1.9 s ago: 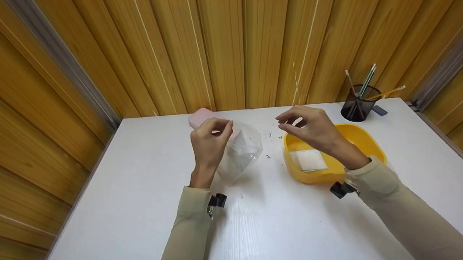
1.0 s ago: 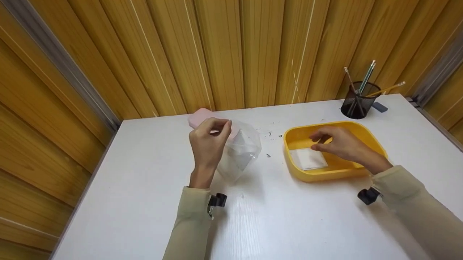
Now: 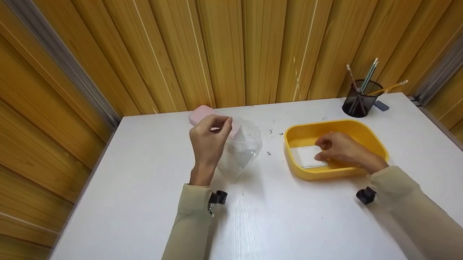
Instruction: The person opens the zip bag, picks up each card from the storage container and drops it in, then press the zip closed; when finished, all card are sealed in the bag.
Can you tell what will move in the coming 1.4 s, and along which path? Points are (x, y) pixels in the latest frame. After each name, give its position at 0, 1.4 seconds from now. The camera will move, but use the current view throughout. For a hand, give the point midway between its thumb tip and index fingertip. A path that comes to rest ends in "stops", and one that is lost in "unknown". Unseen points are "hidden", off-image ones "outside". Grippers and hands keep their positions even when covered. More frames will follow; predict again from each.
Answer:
white card with patterned border: (313, 157) (313, 120)
right hand: (319, 154) (336, 115)

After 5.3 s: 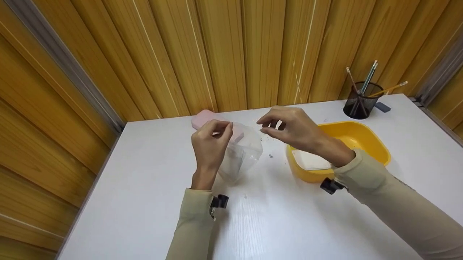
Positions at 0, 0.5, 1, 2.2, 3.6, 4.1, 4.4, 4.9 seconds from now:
white card with patterned border: (314, 160) (314, 160) (314, 160) (312, 158) (301, 124) (282, 123) (275, 124) (273, 120)
right hand: (264, 132) (296, 133) (311, 141) (326, 155) (324, 114) (306, 114) (300, 113) (298, 109)

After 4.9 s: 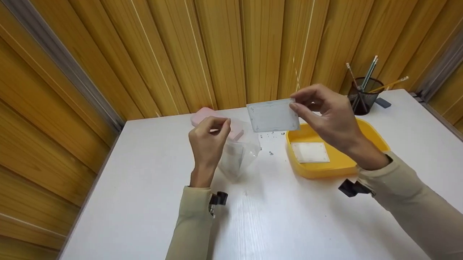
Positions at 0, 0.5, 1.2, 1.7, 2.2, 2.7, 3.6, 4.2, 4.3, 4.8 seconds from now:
white card with patterned border: (273, 116) (265, 120) (259, 130) (252, 137) (248, 144) (246, 145) (244, 150) hidden hidden hidden
right hand: (298, 105) (285, 111) (267, 115) (255, 121) (251, 130) (248, 129) (246, 135) (261, 124) (268, 122) (300, 131)

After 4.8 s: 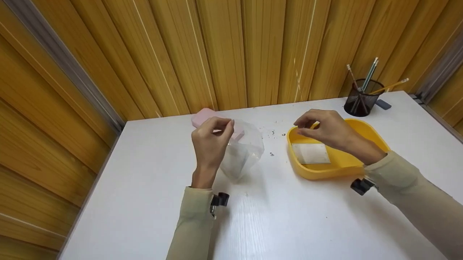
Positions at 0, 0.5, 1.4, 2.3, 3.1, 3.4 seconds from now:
white card with patterned border: (315, 153) (315, 153) (315, 153) (314, 150) (314, 126) (308, 121)
right hand: (301, 132) (314, 140) (323, 152) (330, 143) (329, 115) (325, 110)

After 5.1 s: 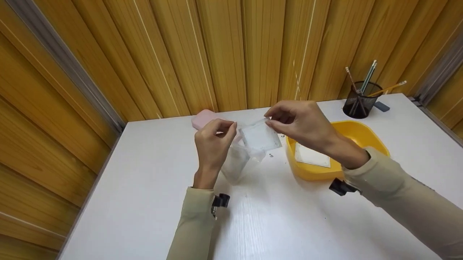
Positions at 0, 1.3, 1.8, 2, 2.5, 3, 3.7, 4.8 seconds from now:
white card with patterned border: (260, 136) (247, 148) hidden hidden hidden hidden hidden hidden
right hand: (271, 124) (253, 134) (251, 136) (252, 135) (272, 124) (297, 126) (318, 143) (327, 156)

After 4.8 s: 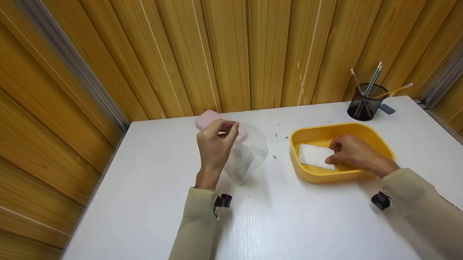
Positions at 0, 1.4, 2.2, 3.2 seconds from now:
white card with patterned border: (317, 157) (319, 135) (304, 127) (282, 116)
right hand: (331, 158) (333, 127) (321, 114) (304, 103)

